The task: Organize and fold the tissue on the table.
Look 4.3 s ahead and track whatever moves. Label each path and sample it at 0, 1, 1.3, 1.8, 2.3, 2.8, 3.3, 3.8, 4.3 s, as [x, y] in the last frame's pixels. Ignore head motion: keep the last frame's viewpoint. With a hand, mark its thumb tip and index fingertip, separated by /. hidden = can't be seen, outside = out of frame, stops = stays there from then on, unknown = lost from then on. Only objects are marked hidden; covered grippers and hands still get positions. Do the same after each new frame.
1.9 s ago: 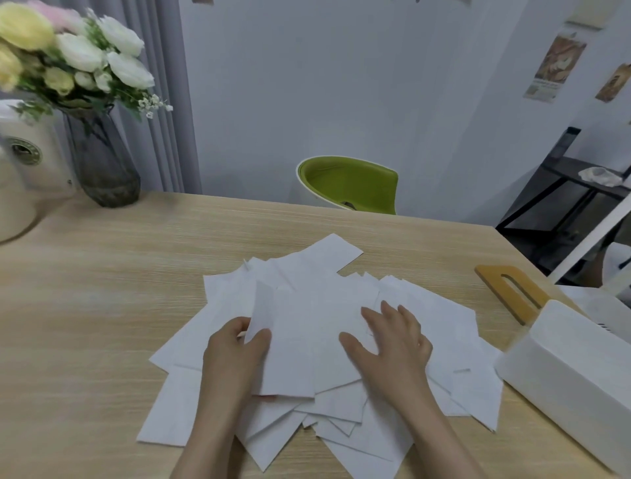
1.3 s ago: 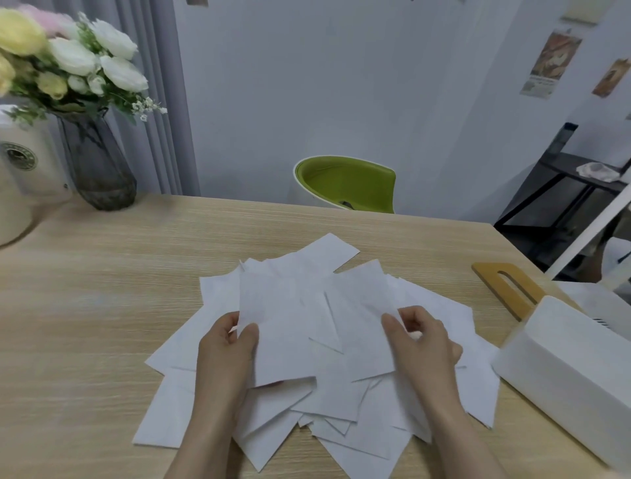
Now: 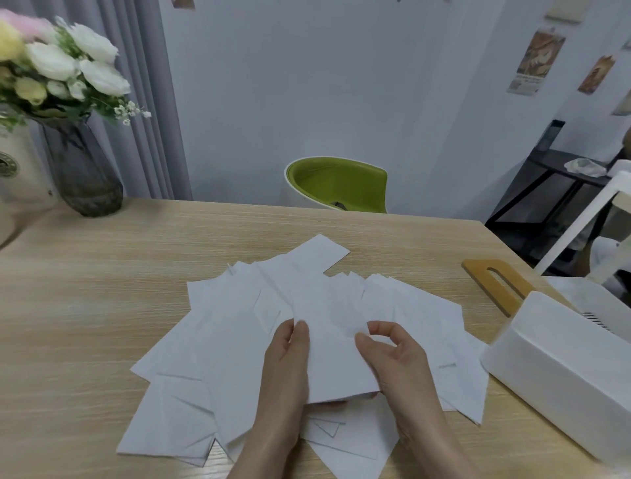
stack of folded white tissues: [330, 348] [284, 337] [286, 337] [311, 340] [322, 340] [322, 346] [346, 342] [351, 327] [400, 317]
folded white tissue: hidden [335, 313] [349, 324] [370, 335] [401, 314] [352, 340] [349, 342] hidden hidden
left hand: [302, 318]/[322, 320] [262, 331]/[270, 316] [265, 332]/[274, 315] [290, 337]/[300, 317] [294, 332]/[313, 322] [301, 324]/[323, 325] [310, 307]/[323, 304] [328, 314]/[343, 302] [392, 320]/[391, 299]
right hand: [356, 334]/[358, 330] [338, 322]/[340, 297] [369, 329]/[371, 299] [389, 353]/[387, 337] [429, 326]/[428, 323] [384, 342]/[376, 339] [376, 343]/[371, 334] [382, 346]/[396, 314] [424, 352]/[422, 328]

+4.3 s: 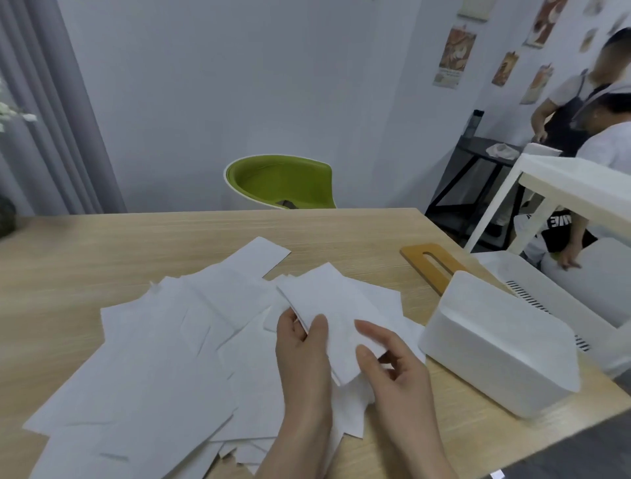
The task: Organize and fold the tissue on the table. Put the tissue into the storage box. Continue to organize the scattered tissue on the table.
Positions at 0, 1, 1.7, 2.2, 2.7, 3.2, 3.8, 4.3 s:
stack of folded white tissues: [333, 316] [490, 321] [498, 333] [499, 344] [498, 346] hidden hidden hidden
folded white tissue: hidden [300, 308] [300, 308] [300, 308] [300, 308] [300, 308] [308, 311] [318, 329]
left hand: [324, 320]/[322, 299] [463, 307]/[469, 290] [484, 310]/[476, 309] [480, 313]/[443, 335] [479, 313]/[456, 331] [370, 309]/[372, 293] [288, 338]/[297, 319] [313, 295]/[348, 323]
right hand: [356, 348]/[352, 325] [530, 335]/[520, 327] [531, 343]/[523, 333] [533, 349]/[547, 383] [525, 339]/[518, 322] [415, 340]/[399, 321] [343, 339]/[338, 323] [336, 349]/[325, 315]

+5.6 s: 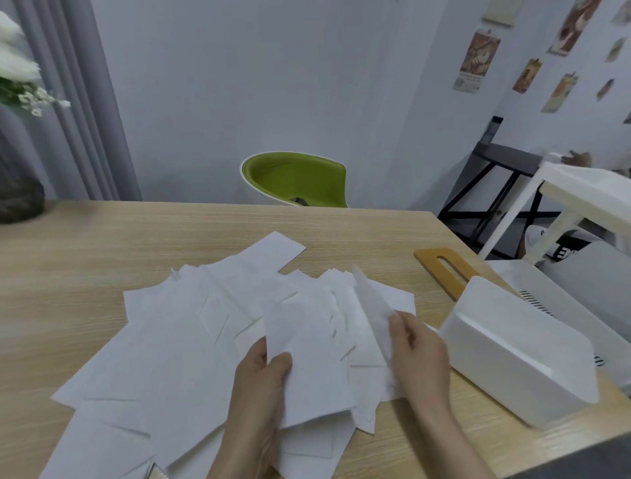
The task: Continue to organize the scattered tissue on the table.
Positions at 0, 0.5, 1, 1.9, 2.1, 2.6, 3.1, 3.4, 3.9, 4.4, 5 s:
folded white tissue: [309, 361] [312, 354] [313, 355] [324, 352] [320, 353] [314, 360] [327, 353] [327, 353] [307, 353] [292, 354] [297, 352]
folded white tissue: [375, 314] [393, 310] [379, 323] [391, 311] [371, 312] [347, 326] [331, 345] [330, 344] hidden hidden hidden
folded white tissue: hidden hidden hidden hidden hidden hidden hidden hidden hidden [360, 322] [372, 329]
left hand: [289, 361]/[302, 337] [294, 346]/[310, 327] [293, 348]/[312, 330] [305, 343]/[323, 326] [302, 334]/[323, 327] [301, 333]/[322, 337] [299, 331]/[325, 338] [291, 322]/[321, 328] [286, 337]/[298, 327] [274, 347]/[277, 328] [276, 343]/[282, 326]
right hand: [396, 315]/[383, 314] [407, 326]/[394, 316] [375, 344]/[397, 325] [415, 317]/[412, 317] [395, 320]/[392, 319] [367, 337]/[360, 340] [353, 341]/[347, 345] [353, 344]/[346, 347] [354, 342]/[349, 342] [350, 344]/[350, 334] [385, 326]/[383, 345]

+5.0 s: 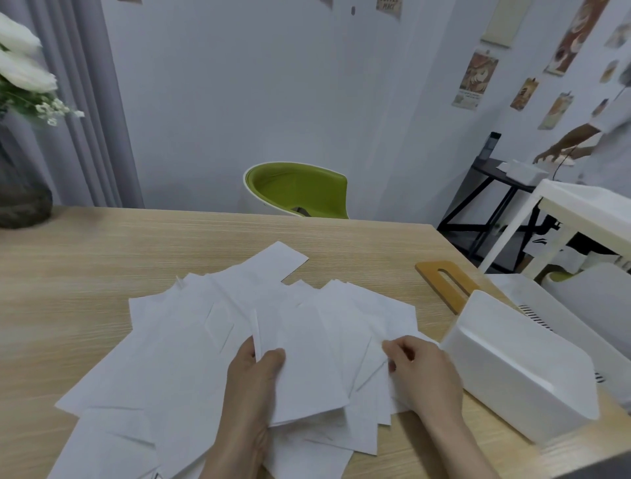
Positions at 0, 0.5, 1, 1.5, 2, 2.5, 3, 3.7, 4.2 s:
folded white tissue: [301, 363] [312, 365] [318, 365] [317, 369] [333, 373] [322, 388] [337, 373] [332, 373] [332, 376]
folded white tissue: [375, 341] [390, 351] [389, 357] [395, 363] [420, 320] [348, 360] [350, 355] [334, 370] hidden
left hand: [281, 354]/[287, 336] [292, 356]/[302, 340] [298, 356]/[307, 341] [299, 358]/[308, 342] [305, 356]/[320, 343] [323, 335]/[332, 331] [304, 335]/[320, 330] [304, 355]/[314, 335] [309, 363]/[317, 343]
right hand: [388, 338]/[386, 357] [410, 345]/[401, 351] [403, 368]/[390, 351] [422, 357]/[419, 361] [458, 316]/[451, 325] [388, 361]/[379, 361] [382, 360]/[373, 360] [361, 375]/[354, 373] [357, 372]/[356, 358]

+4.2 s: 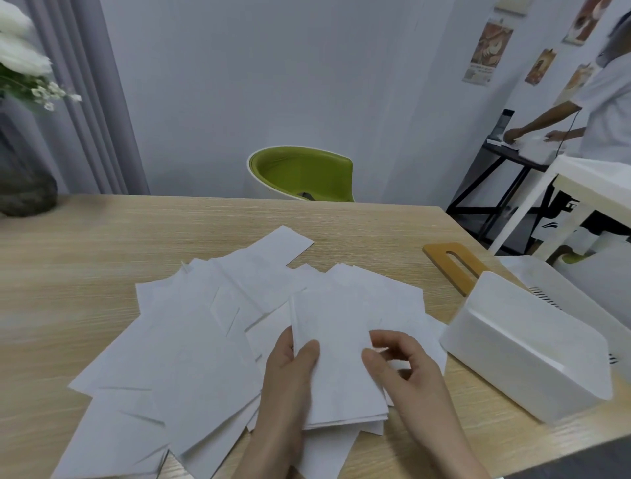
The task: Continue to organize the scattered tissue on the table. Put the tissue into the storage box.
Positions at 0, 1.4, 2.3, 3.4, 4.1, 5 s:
folded white tissue: [338, 358] [366, 339] [431, 335] [533, 342] [523, 347] [527, 347]
left hand: [315, 345]/[323, 325] [333, 311]/[307, 283] [391, 322]/[406, 300] [506, 316]/[507, 311] [498, 323]/[481, 325] [514, 315]/[491, 322]
right hand: [363, 353]/[362, 339] [402, 371]/[414, 315] [459, 341]/[456, 329] [570, 345]/[556, 361] [550, 351]/[584, 382] [547, 339]/[537, 357]

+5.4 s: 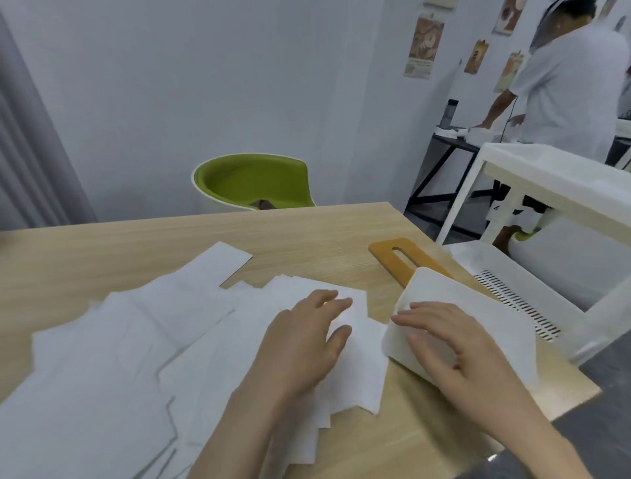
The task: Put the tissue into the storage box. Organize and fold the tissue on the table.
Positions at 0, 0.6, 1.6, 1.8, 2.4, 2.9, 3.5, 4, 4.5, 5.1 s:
folded white tissue: hidden [236, 382] [242, 379] [226, 395] [189, 425] [184, 426] [188, 426] [196, 424] [171, 441] [203, 426]
folded white tissue: hidden hidden hidden hidden [268, 383] [265, 384] [263, 377] [290, 383] [214, 419] [206, 418]
left hand: [348, 318]/[356, 287] [114, 425]/[139, 384] [178, 405]/[181, 371] [175, 397]/[160, 370] [153, 428]/[153, 385] [149, 424]/[143, 385] [152, 422]/[146, 387] [155, 417]/[165, 392] [165, 408]/[179, 395] [151, 398]/[176, 386]
right hand: [412, 335]/[388, 322] [250, 373]/[266, 323] [266, 371]/[255, 364] [251, 380]/[243, 373] [289, 358]/[302, 325] [292, 370]/[310, 335] [272, 391]/[286, 354] [319, 368]/[318, 393] [240, 391]/[228, 405] [233, 394]/[226, 406]

